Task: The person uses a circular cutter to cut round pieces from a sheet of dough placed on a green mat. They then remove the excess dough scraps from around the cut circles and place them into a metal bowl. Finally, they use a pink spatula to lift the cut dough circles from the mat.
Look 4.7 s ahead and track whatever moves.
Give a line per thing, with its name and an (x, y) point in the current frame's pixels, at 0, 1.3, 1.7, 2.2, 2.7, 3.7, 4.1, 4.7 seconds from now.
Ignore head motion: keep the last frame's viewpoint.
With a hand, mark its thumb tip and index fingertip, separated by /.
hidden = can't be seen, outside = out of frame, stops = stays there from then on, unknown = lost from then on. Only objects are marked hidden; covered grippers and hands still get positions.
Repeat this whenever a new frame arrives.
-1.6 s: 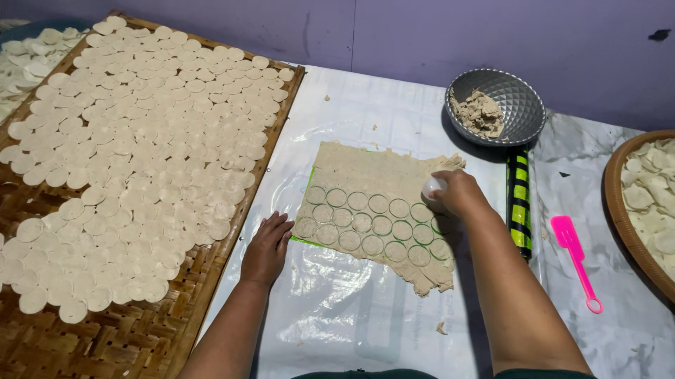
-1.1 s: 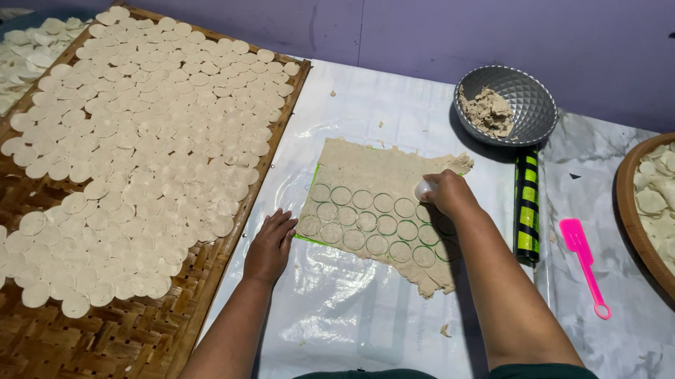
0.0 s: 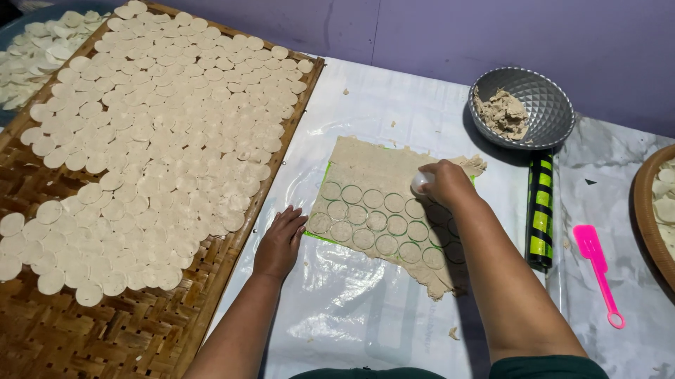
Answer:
small white round cutter: (422, 184) (413, 186) (395, 182) (392, 182) (392, 180) (371, 177) (371, 178) (351, 174)
right hand: (422, 193)/(423, 171) (413, 194)/(415, 173) (395, 190)/(395, 168) (394, 191)/(392, 171) (393, 190)/(392, 170) (373, 186)/(369, 166) (373, 184)/(370, 166) (354, 183)/(349, 163)

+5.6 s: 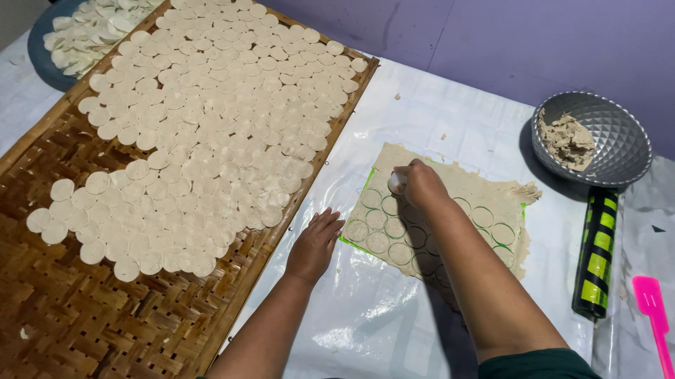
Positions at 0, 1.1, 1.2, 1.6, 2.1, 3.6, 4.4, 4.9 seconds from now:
small white round cutter: (397, 183) (385, 164) (385, 164) (400, 159) (408, 169) (429, 174) (429, 175) (452, 180)
right hand: (398, 189)/(396, 169) (384, 170)/(392, 153) (383, 171)/(391, 153) (397, 165)/(403, 144) (408, 176)/(409, 155) (426, 182)/(434, 163) (425, 182)/(432, 162) (451, 186)/(456, 165)

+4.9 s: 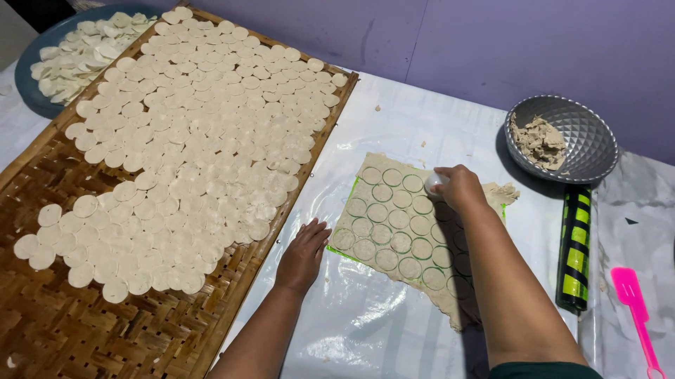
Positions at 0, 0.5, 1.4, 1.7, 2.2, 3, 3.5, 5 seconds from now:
small white round cutter: (433, 184) (431, 187) (457, 193) (454, 194) (454, 192) (480, 200) (478, 201) (535, 213)
right hand: (432, 191)/(437, 170) (429, 194)/(436, 174) (454, 199)/(460, 179) (452, 200)/(460, 180) (452, 200)/(460, 180) (476, 207)/(485, 186) (475, 207)/(484, 186) (525, 216)/(543, 198)

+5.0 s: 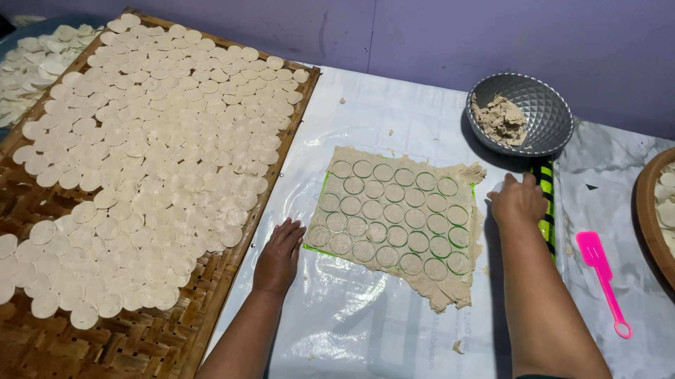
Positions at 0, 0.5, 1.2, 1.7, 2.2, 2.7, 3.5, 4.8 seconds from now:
small white round cutter: (499, 191) (506, 193) (517, 197) stops
ragged clump of dough scraps: (471, 173) (470, 166) (420, 160) (402, 153) (380, 145) (353, 139) (316, 148) (292, 259)
right hand: (491, 194)/(506, 175) (473, 166)/(474, 161) (428, 165)/(430, 156) (401, 163)/(416, 153) (382, 157)/(393, 149) (358, 147)/(369, 141) (326, 155)/(332, 147) (409, 299)/(420, 293)

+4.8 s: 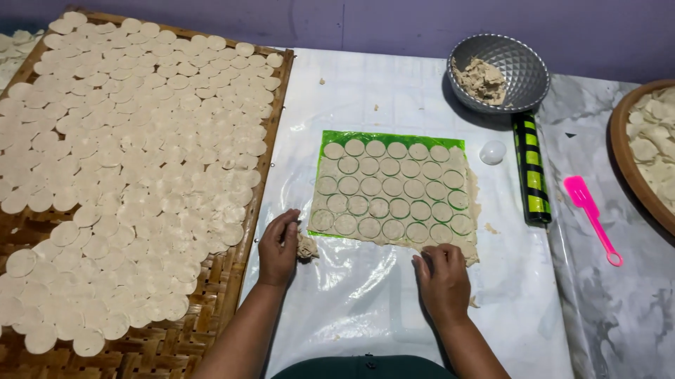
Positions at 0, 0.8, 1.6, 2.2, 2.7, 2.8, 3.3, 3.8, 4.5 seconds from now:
long strip of excess dough: (459, 251) (451, 257) (470, 258) (491, 232) (485, 211) (485, 208) (482, 188) (475, 174) (466, 159)
left hand: (293, 224)/(297, 213) (349, 258)/(344, 233) (349, 257)/(344, 232) (349, 257)/(344, 233) stops
right hand: (413, 261)/(423, 253) (428, 258)/(440, 250) (456, 261)/(471, 251) (481, 240)/(492, 225) (479, 216)/(483, 210) (479, 211)/(484, 208) (476, 196)/(480, 188) (472, 178)/(476, 172) (469, 162)/(464, 157)

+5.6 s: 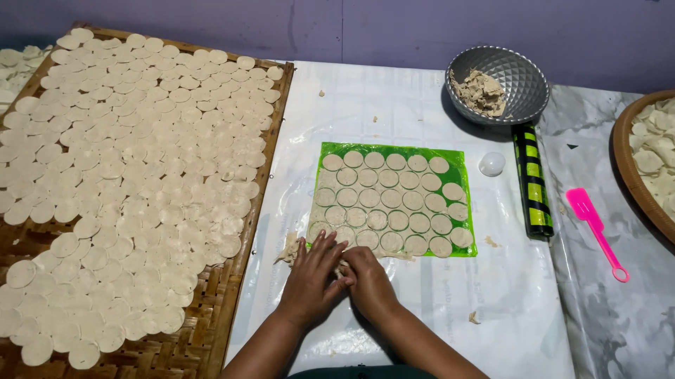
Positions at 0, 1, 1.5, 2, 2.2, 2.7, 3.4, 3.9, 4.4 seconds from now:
ragged clump of dough scraps: (289, 251) (299, 199) (284, 204) (284, 204) (284, 204) (284, 204) hidden hidden hidden
small piece of excess dough: (326, 184) (326, 184) (326, 184) (328, 174) (332, 173) (328, 177) (317, 179) (314, 201) hidden
left hand: (350, 276)/(342, 241) (295, 214)/(298, 188) (316, 191)/(315, 158) (326, 176)/(322, 158) (324, 178)/(328, 169) (327, 178)/(327, 173) (320, 175)/(318, 171) (316, 205)/(309, 198) (314, 208)/(313, 205)
right hand: (347, 269)/(342, 254) (385, 275)/(381, 269) stops

